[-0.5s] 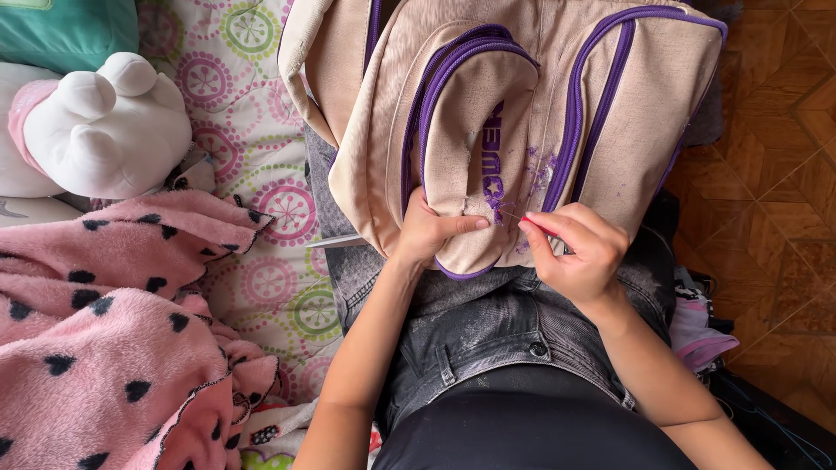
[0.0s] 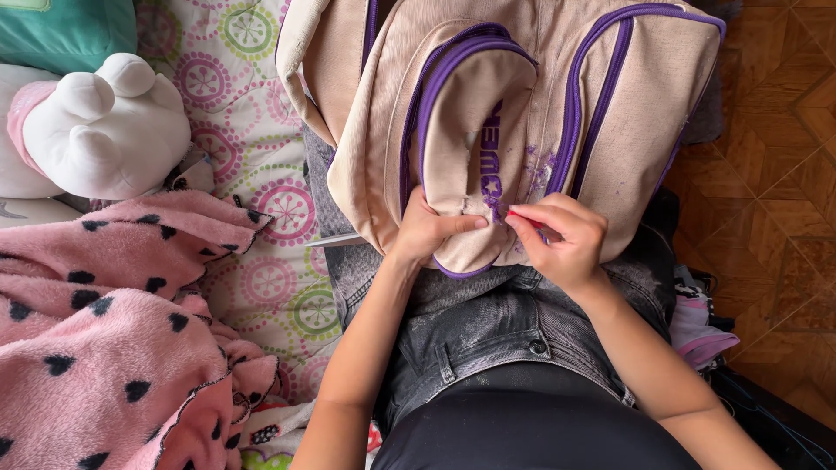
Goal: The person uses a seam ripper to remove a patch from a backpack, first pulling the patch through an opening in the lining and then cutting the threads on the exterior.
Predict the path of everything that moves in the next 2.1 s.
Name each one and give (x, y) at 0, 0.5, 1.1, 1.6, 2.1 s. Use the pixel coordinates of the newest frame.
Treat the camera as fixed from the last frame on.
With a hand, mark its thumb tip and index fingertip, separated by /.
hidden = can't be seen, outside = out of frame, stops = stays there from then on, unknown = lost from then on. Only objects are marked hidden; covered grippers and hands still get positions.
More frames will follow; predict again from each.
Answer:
seam ripper: (522, 218) (536, 208) (525, 213) stops
right hand: (512, 215)/(518, 208) (536, 208)/(526, 228) (527, 216)/(526, 207) (520, 216)/(524, 209) (522, 207)/(527, 203)

